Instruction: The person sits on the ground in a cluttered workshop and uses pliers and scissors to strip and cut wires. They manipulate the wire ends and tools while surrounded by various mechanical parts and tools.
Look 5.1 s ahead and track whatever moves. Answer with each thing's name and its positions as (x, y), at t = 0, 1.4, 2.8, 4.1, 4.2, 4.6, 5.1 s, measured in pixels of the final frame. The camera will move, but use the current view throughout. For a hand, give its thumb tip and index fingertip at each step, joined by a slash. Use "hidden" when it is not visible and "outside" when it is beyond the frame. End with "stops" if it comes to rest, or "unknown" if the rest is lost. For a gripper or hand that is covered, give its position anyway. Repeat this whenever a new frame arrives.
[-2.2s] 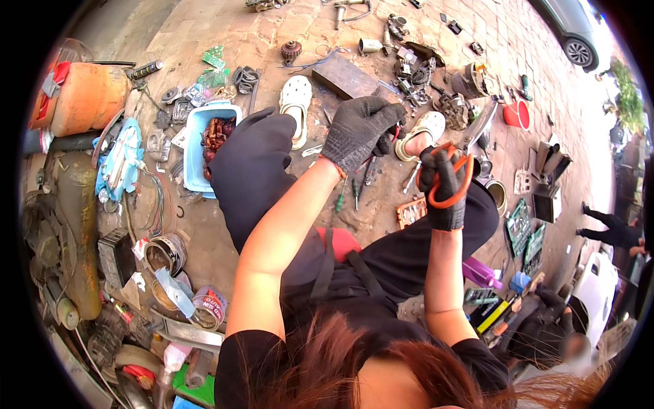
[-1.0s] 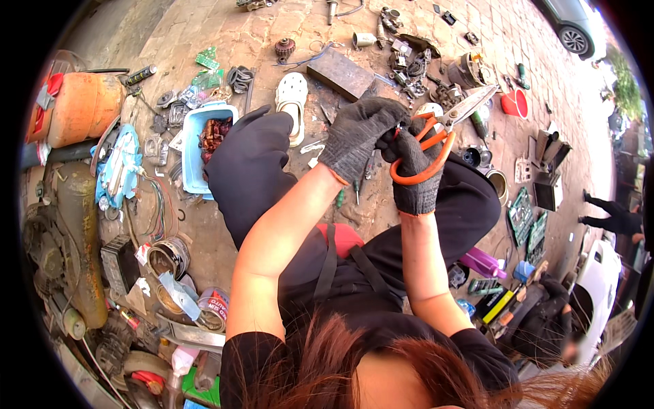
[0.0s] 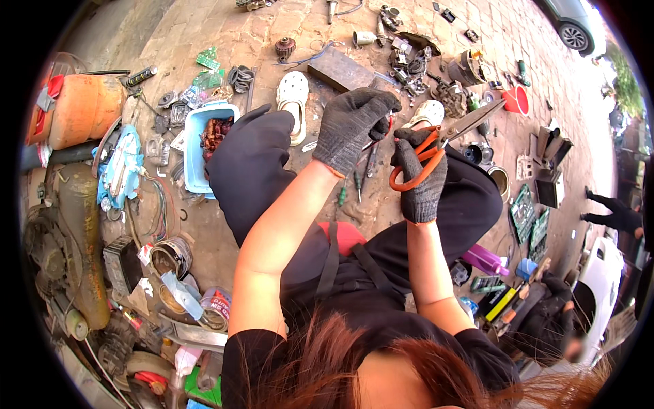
orange-handled scissors: (437, 143) (375, 187) stops
red wire with copper core: (386, 128) (381, 124) (431, 151) (435, 174) (436, 174) (428, 173) (429, 163)
left hand: (386, 102)/(393, 102) (382, 102)/(382, 103) (434, 154)/(421, 151) (417, 163)/(439, 150) (414, 165)/(437, 148) (402, 158)/(429, 149) (406, 150)/(429, 138)
right hand: (398, 145)/(403, 139) (388, 130)/(383, 120) (439, 158)/(438, 132) (444, 164)/(431, 165) (449, 158)/(436, 155) (440, 159)/(432, 151) (435, 132)/(422, 137)

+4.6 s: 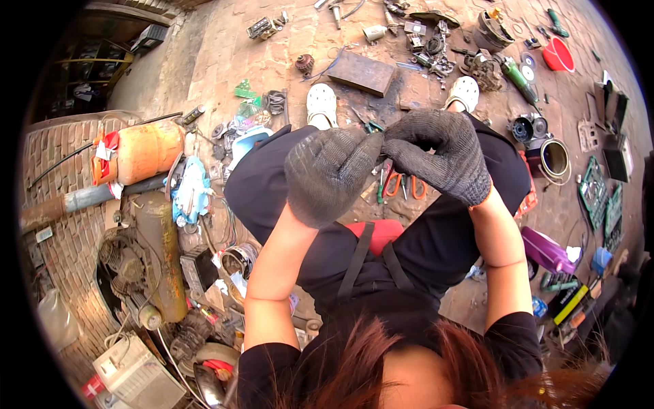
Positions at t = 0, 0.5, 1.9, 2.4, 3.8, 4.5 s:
red wire with copper core: (387, 167) (397, 154) (381, 107) (386, 109) (418, 98) (423, 73)
left hand: (364, 155)/(377, 141) (372, 146)/(382, 128) (377, 125)/(372, 115) (389, 121)/(378, 103) (405, 154)/(393, 139) (416, 97)/(407, 85)
right hand: (391, 149)/(389, 141) (392, 119)/(386, 127) (389, 110)/(385, 106) (394, 101)/(387, 96) (428, 29)/(408, 31) (434, 38)/(415, 37)

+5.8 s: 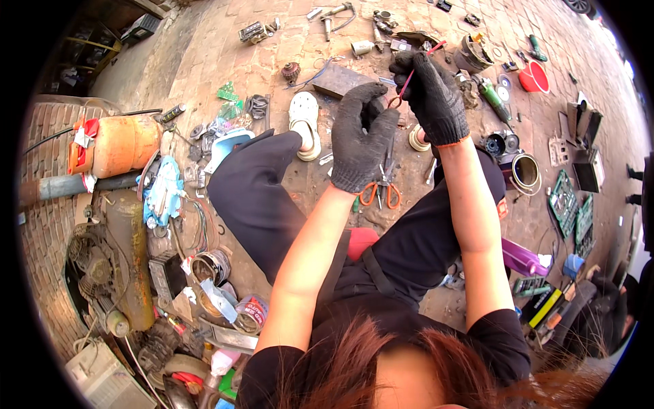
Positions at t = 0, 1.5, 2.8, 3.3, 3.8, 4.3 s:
red wire with copper core: (405, 87) (388, 75) (404, 108) (428, 147) (434, 162) (435, 168)
left hand: (389, 109)/(381, 90) (372, 105)/(366, 102) (398, 139)/(399, 137) (400, 202)/(400, 200) (385, 220)/(386, 219) (378, 224)/(382, 228)
right hand: (421, 57)/(396, 59) (383, 89)/(378, 93) (442, 45)/(435, 57) (471, 54)/(476, 61) (493, 77)/(497, 81) (499, 86)/(504, 90)

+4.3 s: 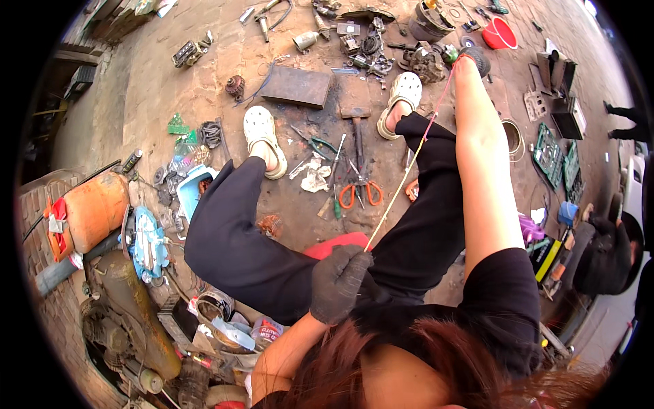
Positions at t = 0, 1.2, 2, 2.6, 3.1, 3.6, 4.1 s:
red wire with copper core: (413, 164) (365, 184) (355, 146) hidden hidden hidden (352, 91)
left hand: (366, 260)/(371, 260) (369, 235)/(364, 220) (356, 165)/(351, 148) (363, 134)/(356, 118) (346, 90)/(361, 103) (357, 51)/(376, 60) (311, 91)/(317, 114)
right hand: (465, 51)/(471, 54) (333, 139)/(325, 148) (369, 169)/(358, 159) (368, 106)/(368, 95) (365, 39)/(357, 45) (363, 10)/(361, 18) (359, 22)/(348, 29)

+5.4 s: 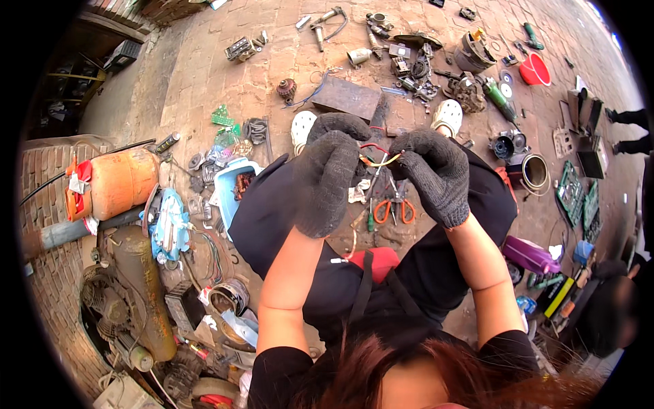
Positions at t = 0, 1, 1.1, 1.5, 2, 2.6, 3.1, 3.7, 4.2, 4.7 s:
orange-handled scissors: (394, 204) (394, 204) (394, 204) (396, 204) (400, 202) (434, 214) (424, 270) (413, 277) (406, 277) (401, 273)
red wire with copper core: (376, 164) (363, 129) (358, 206) (328, 203) (330, 203) (338, 208) (358, 242) (370, 275) (363, 278) (355, 274)
left hand: (353, 150)/(357, 163) (358, 145)/(361, 139) (340, 138)/(344, 133) (311, 145)/(315, 142) (320, 149)/(325, 147) (329, 213)/(339, 217) (355, 254)/(360, 252) (365, 291)/(370, 281) (354, 289)/(360, 286) (354, 293)/(352, 272)
right hand: (398, 157)/(393, 145) (402, 123)/(402, 108) (402, 125)/(405, 119) (389, 212)/(407, 210) (391, 203)/(414, 204) (407, 222)/(427, 179) (415, 281)/(428, 239) (416, 283)/(429, 249) (416, 295)/(416, 250) (404, 286)/(419, 245)

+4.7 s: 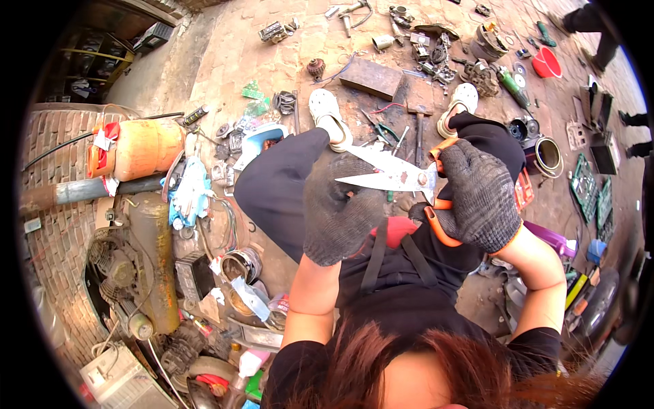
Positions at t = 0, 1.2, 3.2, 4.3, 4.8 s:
orange-handled scissors: (423, 181) (403, 186) (393, 193) (393, 190) (440, 139)
red wire with copper core: (380, 171) (372, 174) (374, 183) (373, 180) (372, 172)
left hand: (379, 192)/(377, 169) (358, 181)/(362, 144) (356, 183)/(354, 161) (350, 192)/(353, 168) (352, 188)/(357, 175)
right hand: (426, 204)/(438, 158) (405, 214)/(411, 183) (400, 224)/(406, 175) (395, 220)/(402, 177) (382, 196)/(388, 150)

